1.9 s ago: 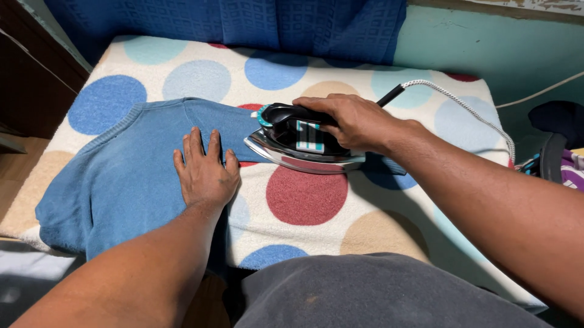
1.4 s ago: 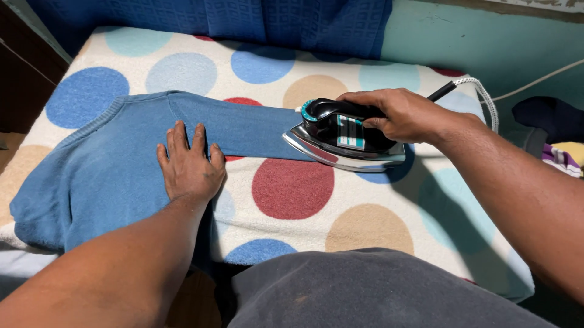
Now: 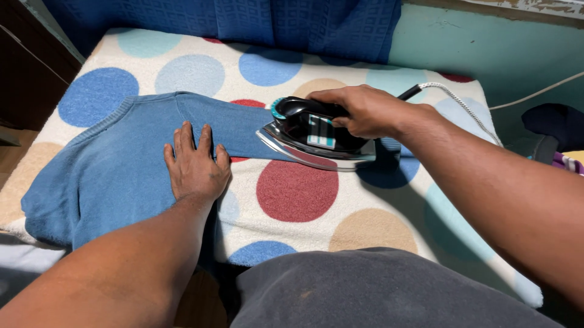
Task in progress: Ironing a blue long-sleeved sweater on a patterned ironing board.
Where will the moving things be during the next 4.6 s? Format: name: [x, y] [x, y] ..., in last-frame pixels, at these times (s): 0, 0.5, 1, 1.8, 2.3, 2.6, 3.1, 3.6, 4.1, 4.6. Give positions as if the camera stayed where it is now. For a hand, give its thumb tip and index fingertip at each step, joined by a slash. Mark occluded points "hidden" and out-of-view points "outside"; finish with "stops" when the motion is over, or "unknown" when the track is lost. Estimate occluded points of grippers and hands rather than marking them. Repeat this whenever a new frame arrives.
black and chrome clothes iron: [318, 135] [367, 136] [411, 125] [499, 114] [505, 120] [507, 122] [509, 123] [512, 119] stops
left hand: [220, 149]/[205, 127] [220, 148]/[205, 124] [238, 146]/[222, 127] [329, 164]/[323, 138] stops
right hand: [337, 126]/[310, 97] [384, 127]/[361, 97] [440, 125]/[428, 94] [504, 141]/[528, 116] [499, 152]/[509, 170] [499, 160]/[511, 167] [499, 164]/[505, 178] [501, 148]/[497, 142] [502, 142]/[504, 146] [501, 153]/[506, 158]

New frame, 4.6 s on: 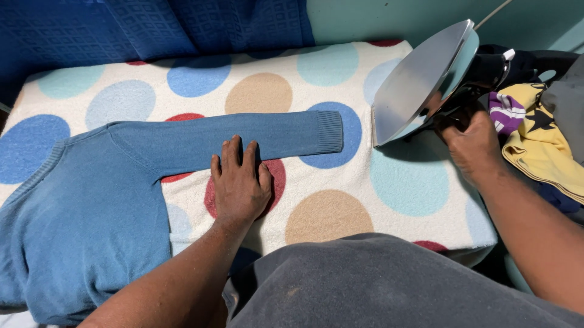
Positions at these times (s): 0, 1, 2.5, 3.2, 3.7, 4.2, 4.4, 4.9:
black and chrome clothes iron: [436, 84] [240, 133] stops
blue long-sleeved sweater: [99, 208] [99, 208] [132, 225] [86, 217] [146, 253] [194, 187] [240, 204] [248, 193]
left hand: [261, 168]/[250, 143] [152, 165]/[146, 158] [22, 254]/[26, 249] outside outside unknown
right hand: [435, 121]/[443, 124] [224, 169]/[229, 167] [95, 157]/[110, 146] [130, 130]/[132, 125] [262, 174]/[272, 168] [287, 114]/[292, 121] [307, 140]/[320, 140] [336, 142]/[351, 147]

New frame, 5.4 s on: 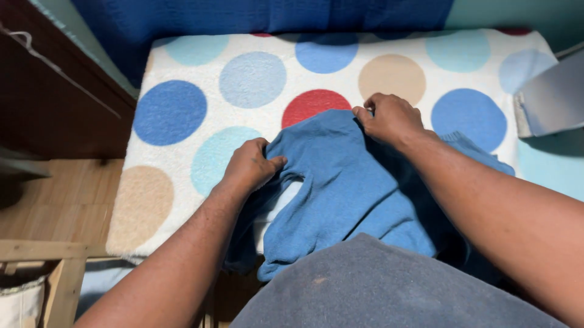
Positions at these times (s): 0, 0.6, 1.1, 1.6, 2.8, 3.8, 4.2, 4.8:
blue long-sleeved sweater: [351, 191] [339, 189] [342, 188] [337, 196] [368, 171] [379, 179] [412, 223] [440, 165]
left hand: [284, 161]/[267, 154] [208, 198]/[203, 200] [188, 150]/[183, 138] [214, 172]/[207, 163] [219, 211]/[206, 210] [135, 176]/[123, 175] [160, 262]/[158, 242] [80, 91]/[86, 96]
right hand: [358, 108]/[370, 106] [346, 134]/[360, 134] [373, 114]/[378, 103] [346, 140]/[356, 145] [405, 70]/[402, 63] [462, 42]/[463, 29] outside outside

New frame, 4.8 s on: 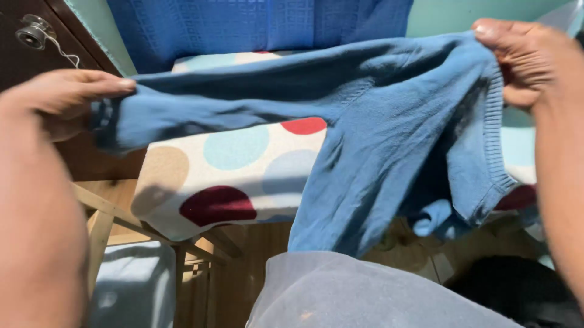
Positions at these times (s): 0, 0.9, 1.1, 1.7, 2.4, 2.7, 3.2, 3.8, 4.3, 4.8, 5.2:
blue long-sleeved sweater: [388, 137] [375, 155] [379, 144] [370, 160] [378, 162] [375, 136] [379, 130] [381, 125] [387, 168] [387, 165] [370, 159]
left hand: [128, 83]/[130, 90] [203, 111]/[188, 114] [182, 95]/[173, 98] [266, 125]/[260, 133] [340, 153]/[332, 148] [443, 152]/[434, 147] [468, 158]/[445, 156] [447, 129]/[442, 138] [430, 106]/[430, 115] [422, 159]/[417, 148] [319, 188]/[301, 176]
right hand: [481, 32]/[478, 35] [398, 100]/[407, 106] [412, 74]/[416, 80] [437, 134]/[448, 138] [442, 179]/[451, 183] [449, 161]/[473, 156] [458, 174]/[467, 160] [448, 170]/[454, 152] [439, 182]/[442, 177] [457, 226]/[456, 236] [432, 136]/[446, 130]

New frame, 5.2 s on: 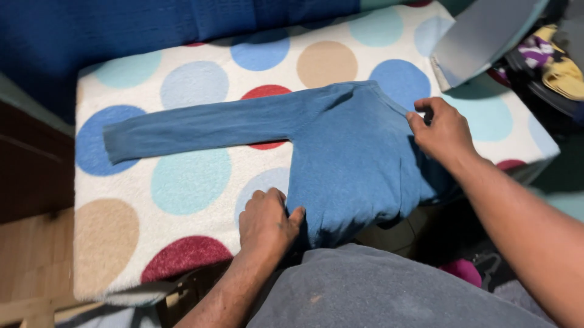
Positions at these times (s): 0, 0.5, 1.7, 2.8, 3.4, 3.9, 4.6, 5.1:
black and chrome clothes iron: [484, 41] [484, 41] [484, 41] [484, 41] [484, 41] [484, 41] [433, 46] [411, 58]
blue long-sleeved sweater: [351, 159] [354, 170] [373, 160] [371, 155] [387, 154] [370, 161] stops
left hand: [301, 206]/[277, 194] [290, 214]/[281, 220] [155, 118]/[121, 119] [302, 110]/[285, 85] [373, 145]/[358, 113] [272, 116]/[247, 105] [384, 157]/[361, 127] [380, 168]/[355, 140]
right hand: [410, 117]/[422, 107] [363, 95]/[372, 94] [375, 84]/[376, 85] [396, 101]/[408, 99] [441, 143]/[450, 143] [528, 65]/[533, 65] [478, 20]/[481, 12] [421, 15]/outside

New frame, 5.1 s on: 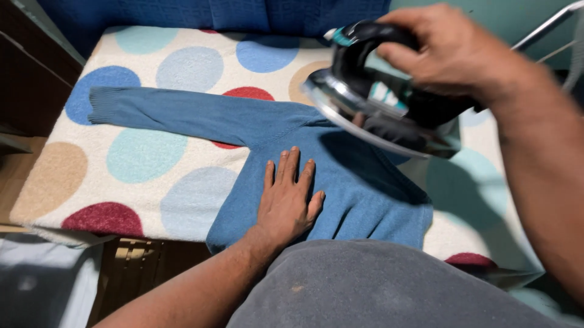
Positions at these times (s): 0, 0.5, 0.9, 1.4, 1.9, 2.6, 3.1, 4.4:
black and chrome clothes iron: [383, 96] [278, 137] [210, 120] [212, 107] [174, 101] [122, 88] [108, 79] [155, 78]
blue long-sleeved sweater: [328, 182] [328, 182] [328, 182] [328, 182] [319, 176] [299, 171] [288, 171] [305, 174]
left hand: [322, 196]/[309, 160] [286, 206]/[265, 170] [275, 205]/[258, 174] [134, 99]/[142, 111] [129, 107]/[129, 115] [121, 104]/[122, 113] [117, 103]/[113, 113] [153, 115]/[135, 96]
right hand: [382, 54]/[378, 34] [280, 112]/[273, 89] [210, 98]/[205, 76] [240, 98]/[236, 76] [204, 93]/[200, 73] [185, 89]/[169, 62] [157, 77]/[139, 54] [222, 83]/[208, 57]

